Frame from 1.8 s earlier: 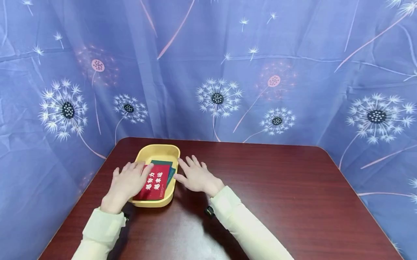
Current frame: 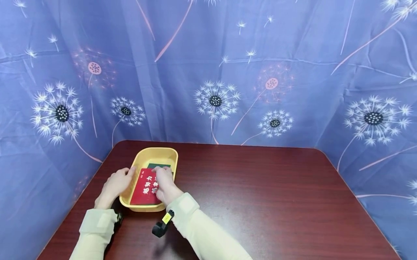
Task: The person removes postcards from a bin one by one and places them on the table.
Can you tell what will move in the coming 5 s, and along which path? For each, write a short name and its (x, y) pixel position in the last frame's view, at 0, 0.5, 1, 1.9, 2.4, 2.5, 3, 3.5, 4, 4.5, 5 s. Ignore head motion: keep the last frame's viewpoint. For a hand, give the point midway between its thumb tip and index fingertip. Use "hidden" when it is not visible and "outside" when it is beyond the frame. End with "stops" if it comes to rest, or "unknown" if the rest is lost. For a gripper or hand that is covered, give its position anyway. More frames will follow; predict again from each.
red postcard with large sideways white text: (148, 187) (145, 187) (142, 183) (142, 181) (151, 170) (158, 169) (190, 167) (202, 173) (198, 176) stops
right hand: (157, 169) (158, 170) (155, 171) (152, 175) (164, 167) (170, 166) (202, 166) (212, 172) (208, 175) stops

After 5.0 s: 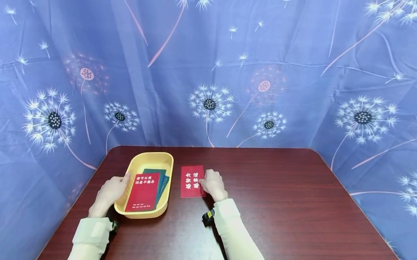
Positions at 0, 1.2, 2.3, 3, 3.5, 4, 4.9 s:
red postcard with white heading and small English lines: (143, 191) (143, 191) (143, 191) (135, 191) (140, 189) (141, 187) (152, 177)
right hand: (205, 181) (169, 170) (148, 181) (146, 184) (147, 181) (152, 178) (162, 164)

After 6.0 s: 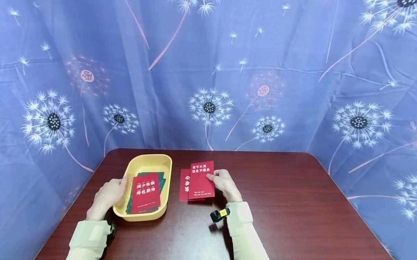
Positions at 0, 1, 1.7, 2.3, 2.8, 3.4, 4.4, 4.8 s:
red postcard with white heading and small English lines: (201, 180) (202, 184) (209, 189) stops
right hand: (209, 178) (207, 181) (210, 178) (207, 175) (187, 173) (152, 185) (144, 188) (149, 186)

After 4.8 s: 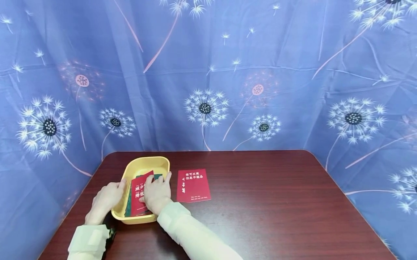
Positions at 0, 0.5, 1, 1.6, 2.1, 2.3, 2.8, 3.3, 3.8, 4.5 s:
red postcard with two white text rows and pinyin: (142, 193) (141, 192) (144, 185) (165, 172) (192, 174) (197, 180) (201, 183) stops
right hand: (147, 188) (151, 185) (150, 180) (173, 170) (202, 171) (206, 174) (210, 177) (210, 181) stops

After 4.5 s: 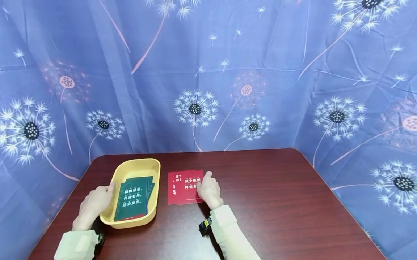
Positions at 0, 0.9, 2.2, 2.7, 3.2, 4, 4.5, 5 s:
green postcard with three white text rows: (131, 199) (131, 199) (128, 199) (130, 197) (130, 195) (128, 184) (141, 185) (178, 175)
right hand: (204, 180) (175, 178) (132, 191) (134, 192) (138, 186) (141, 182) (152, 177) (189, 173)

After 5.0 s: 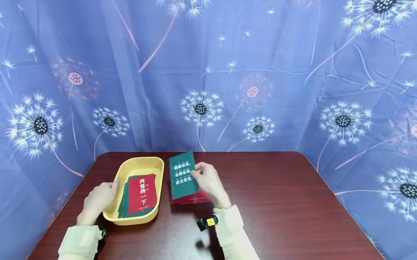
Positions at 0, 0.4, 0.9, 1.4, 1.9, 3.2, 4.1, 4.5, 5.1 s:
green postcard with three white text rows: (184, 175) (205, 180) (202, 184) (203, 186) stops
right hand: (193, 173) (214, 179) (212, 183) (214, 185) (214, 184) (181, 182) (140, 190) (137, 192) (135, 194)

